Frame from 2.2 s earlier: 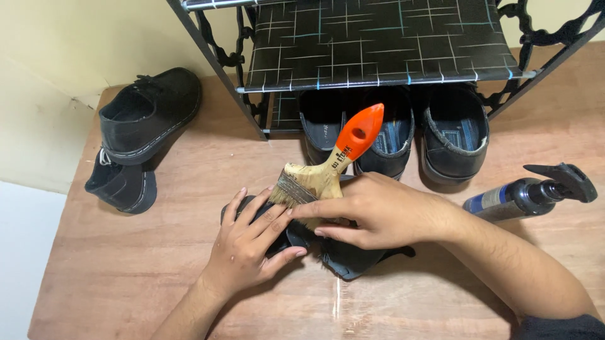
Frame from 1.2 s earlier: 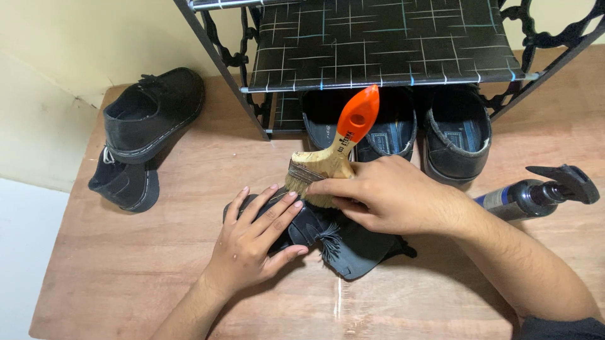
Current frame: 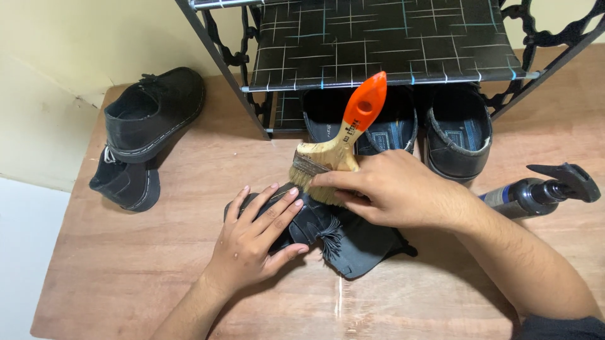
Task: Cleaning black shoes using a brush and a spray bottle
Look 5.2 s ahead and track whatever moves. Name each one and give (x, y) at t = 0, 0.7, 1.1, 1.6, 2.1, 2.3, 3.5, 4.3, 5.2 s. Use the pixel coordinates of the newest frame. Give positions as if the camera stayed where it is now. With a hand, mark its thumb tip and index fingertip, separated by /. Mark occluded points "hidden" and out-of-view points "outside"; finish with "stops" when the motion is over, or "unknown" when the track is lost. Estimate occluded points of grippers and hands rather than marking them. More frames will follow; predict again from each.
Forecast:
paintbrush with orange-tipped wooden handle: (337, 149) (344, 140) (335, 141) (333, 144) (330, 154) (329, 162) (330, 147) (328, 149) (348, 128)
left hand: (308, 246)/(301, 203) (308, 246)/(300, 203) (308, 246)/(283, 194) (306, 245)/(283, 195) (307, 245)/(285, 196) (307, 246)/(282, 198) (306, 243)/(285, 196) (307, 243)/(293, 202) (307, 244)/(298, 207)
right hand: (345, 201)/(314, 181) (346, 186)/(316, 167) (328, 193)/(307, 176) (332, 200)/(310, 182) (318, 208)/(306, 195) (313, 216)/(301, 201) (323, 202)/(308, 187) (314, 208)/(301, 192) (335, 185)/(324, 171)

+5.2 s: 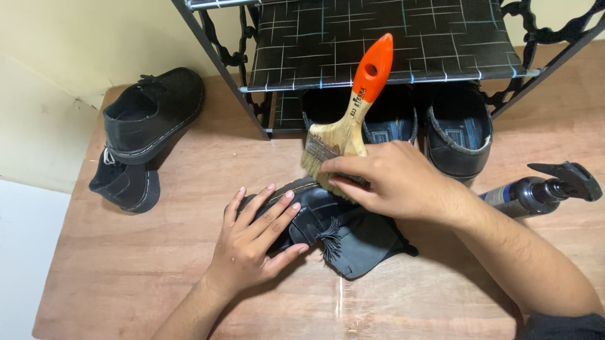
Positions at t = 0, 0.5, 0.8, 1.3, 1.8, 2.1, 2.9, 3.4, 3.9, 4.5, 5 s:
paintbrush with orange-tipped wooden handle: (347, 127) (340, 142) (339, 144) (337, 145) (329, 157) (337, 144) (341, 136) (339, 141) (340, 142) (333, 144) (336, 139)
right hand: (334, 185)/(323, 171) (331, 206)/(315, 190) (329, 205)/(314, 189) (326, 205)/(313, 190) (319, 214)/(305, 202) (328, 196)/(316, 185) (336, 188)/(329, 181) (334, 192)/(330, 185) (330, 198)/(325, 190) (327, 197)/(317, 186) (330, 194)/(318, 181)

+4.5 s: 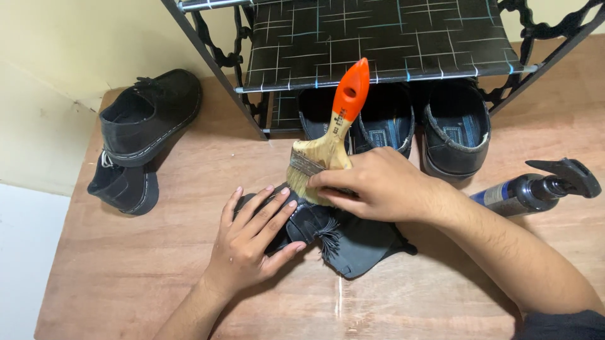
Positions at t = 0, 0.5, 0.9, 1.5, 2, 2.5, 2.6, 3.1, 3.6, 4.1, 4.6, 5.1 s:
paintbrush with orange-tipped wooden handle: (329, 144) (333, 139) (334, 136) (325, 155) (341, 131) (341, 130) (341, 131) (340, 132) (329, 153) (342, 132) stops
right hand: (324, 197)/(314, 186) (327, 193)/(315, 181) (330, 192)/(318, 178) (320, 207)/(304, 196) (337, 184)/(325, 173) (338, 183)/(327, 175) (338, 184)/(326, 175) (335, 187)/(325, 174) (322, 206)/(306, 196) (337, 186)/(322, 174) stops

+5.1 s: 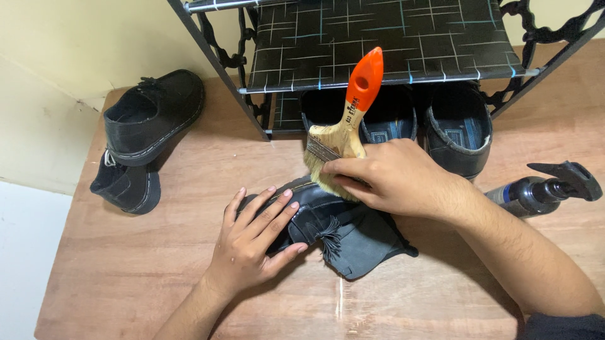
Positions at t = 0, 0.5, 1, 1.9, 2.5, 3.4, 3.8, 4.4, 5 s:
paintbrush with orange-tipped wooden handle: (345, 131) (321, 165) (343, 134) (340, 136) (338, 139) (327, 161) (319, 176) (330, 157) (332, 147)
right hand: (339, 185)/(327, 172) (314, 219)/(295, 209) (336, 185)/(322, 174) (333, 188)/(321, 176) (332, 188)/(320, 176) (324, 208)/(308, 196) (320, 220)/(300, 206) (326, 203)/(309, 191) (329, 196)/(317, 185)

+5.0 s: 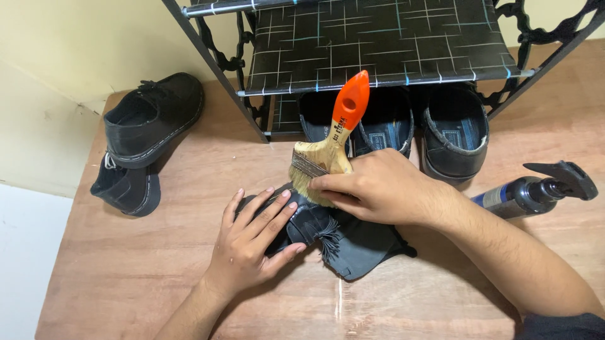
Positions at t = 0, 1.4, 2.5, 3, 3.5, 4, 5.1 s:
paintbrush with orange-tipped wooden handle: (330, 148) (330, 147) (334, 149) (327, 152) (338, 137) (331, 150) (342, 139)
right hand: (327, 197)/(315, 186) (326, 200)/(313, 187) (319, 206)/(305, 195) (320, 204)/(308, 191) (331, 192)/(318, 178) (319, 207)/(305, 194) (325, 196)/(309, 182)

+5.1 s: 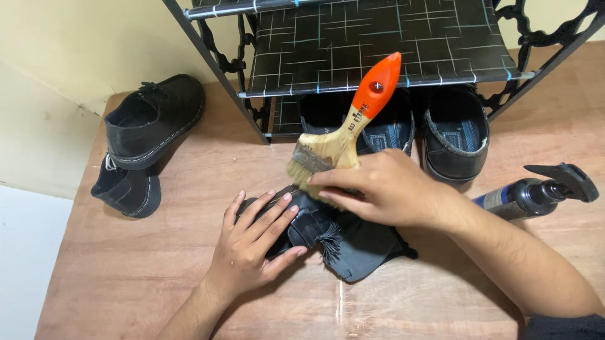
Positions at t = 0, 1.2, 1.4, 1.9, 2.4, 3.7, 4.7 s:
paintbrush with orange-tipped wooden handle: (343, 141) (332, 149) (337, 142) (335, 149) (337, 142) (335, 137) (347, 165)
left hand: (305, 247)/(296, 208) (305, 246)/(296, 208) (305, 247)/(296, 208) (305, 248)/(295, 210) (305, 246)/(296, 208) (306, 244)/(297, 207) (314, 221)/(305, 205)
right hand: (326, 198)/(310, 184) (320, 202)/(305, 187) (327, 195)/(312, 182) (320, 212)/(305, 194) (329, 198)/(314, 183) (329, 185)/(317, 167) (330, 202)/(354, 161)

